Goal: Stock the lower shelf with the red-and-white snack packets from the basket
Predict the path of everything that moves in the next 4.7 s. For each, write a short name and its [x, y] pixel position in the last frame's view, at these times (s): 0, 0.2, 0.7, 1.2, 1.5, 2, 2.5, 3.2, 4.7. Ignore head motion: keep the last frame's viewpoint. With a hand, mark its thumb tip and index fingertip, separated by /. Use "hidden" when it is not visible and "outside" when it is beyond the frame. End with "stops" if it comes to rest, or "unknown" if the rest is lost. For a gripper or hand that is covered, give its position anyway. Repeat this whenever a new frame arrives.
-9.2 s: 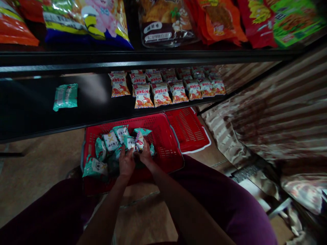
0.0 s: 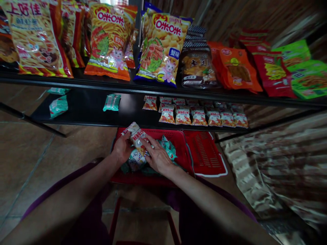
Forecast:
red-and-white snack packet: [138, 137] [139, 138] [145, 148] [149, 144] [150, 146] [154, 152] [157, 146] [160, 143] [160, 151]
left hand: [130, 133]/[133, 133] [132, 132]/[134, 133] [140, 137]/[145, 135] [150, 144]/[150, 139] [151, 152]/[149, 143] [152, 159]/[151, 149] [149, 150]/[149, 147] [150, 156]/[153, 155] [157, 147]/[158, 144]
right hand: [149, 156]/[140, 139] [152, 155]/[142, 140] [155, 133]/[154, 130] [159, 130]/[160, 130] [159, 131]/[159, 131] [154, 135]/[156, 134] [161, 127]/[163, 130] [165, 123]/[167, 126] [159, 134]/[157, 133]

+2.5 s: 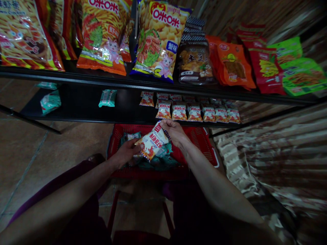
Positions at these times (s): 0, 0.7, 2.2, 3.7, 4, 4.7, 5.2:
red-and-white snack packet: [154, 142] [157, 139] [156, 147] [140, 128] [140, 127] [145, 131] [148, 127]
left hand: [146, 146]/[146, 142] [147, 151]/[150, 150] [153, 143]/[154, 139] [127, 120]/[127, 120] [126, 120]/[128, 120] [131, 127]/[133, 127] [141, 130]/[141, 130]
right hand: [158, 123]/[160, 126] [161, 119]/[164, 122] [155, 130]/[154, 129] [146, 140]/[149, 139] [146, 140]/[149, 139] [149, 139]/[151, 138] [148, 137]/[151, 137]

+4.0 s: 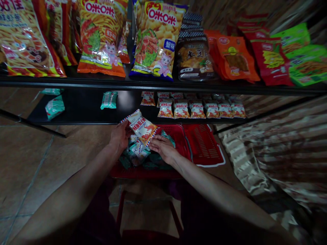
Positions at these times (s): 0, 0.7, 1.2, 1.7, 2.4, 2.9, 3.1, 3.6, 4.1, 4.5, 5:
red-and-white snack packet: [142, 127] [148, 131] [150, 126] [145, 126] [144, 125] [150, 122] [150, 123] [150, 126] [154, 131] [151, 130] [154, 129]
left hand: [128, 121]/[130, 121] [133, 128]/[135, 127] [143, 130]/[143, 130] [139, 130]/[137, 131] [138, 130]/[137, 130] [144, 130]/[144, 130] [148, 133]/[148, 133] [148, 136]/[146, 134] [150, 141]/[148, 141] [150, 141]/[147, 140] [147, 139]/[141, 131]
right hand: [148, 140]/[152, 139] [151, 139]/[154, 137] [151, 137]/[154, 136] [147, 139]/[150, 138] [156, 130]/[157, 130] [155, 131]/[159, 129] [154, 132]/[159, 130] [162, 123]/[163, 124] [168, 117]/[170, 121] [167, 118]/[169, 120] [167, 118]/[167, 123]

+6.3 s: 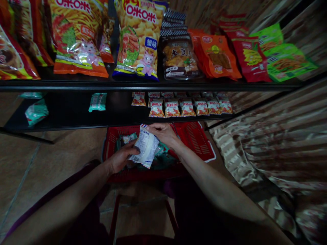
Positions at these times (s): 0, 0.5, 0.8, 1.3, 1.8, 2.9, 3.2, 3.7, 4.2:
red-and-white snack packet: [145, 146] [150, 140] [152, 141] [148, 147] [136, 132] [131, 131] [135, 134] [142, 142] [145, 142]
left hand: [140, 153]/[144, 143] [142, 148]/[143, 148] [144, 149]/[144, 152] [147, 145]/[148, 142] [131, 131]/[134, 128] [134, 133]/[134, 128] [136, 139]/[135, 131] [143, 149]/[143, 140] [145, 148]/[145, 139]
right hand: [146, 128]/[145, 130] [155, 121]/[155, 124] [157, 122]/[158, 124] [147, 127]/[149, 130] [144, 129]/[144, 126] [142, 141]/[140, 136] [148, 127]/[145, 130] [151, 124]/[151, 126] [153, 121]/[155, 125]

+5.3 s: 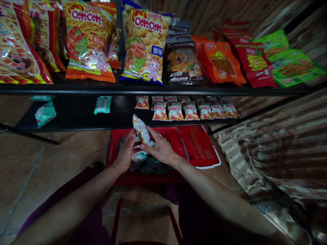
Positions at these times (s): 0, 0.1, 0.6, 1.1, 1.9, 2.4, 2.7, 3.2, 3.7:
red-and-white snack packet: [142, 131] [144, 130] [144, 131] [137, 135] [133, 139] [137, 138] [142, 127] [144, 107] [144, 107]
left hand: [135, 134]/[137, 128] [135, 134]/[138, 128] [132, 130]/[132, 130] [130, 129]/[129, 132] [129, 131]/[128, 135] [140, 146]/[136, 140] [142, 135]/[139, 126] [143, 114]/[138, 106] [143, 113]/[139, 104]
right hand: [141, 145]/[145, 126] [141, 146]/[146, 126] [149, 136]/[150, 132] [142, 143]/[143, 136] [140, 145]/[141, 140] [140, 141]/[143, 135] [145, 129]/[152, 121] [146, 116]/[145, 107] [146, 115]/[147, 106]

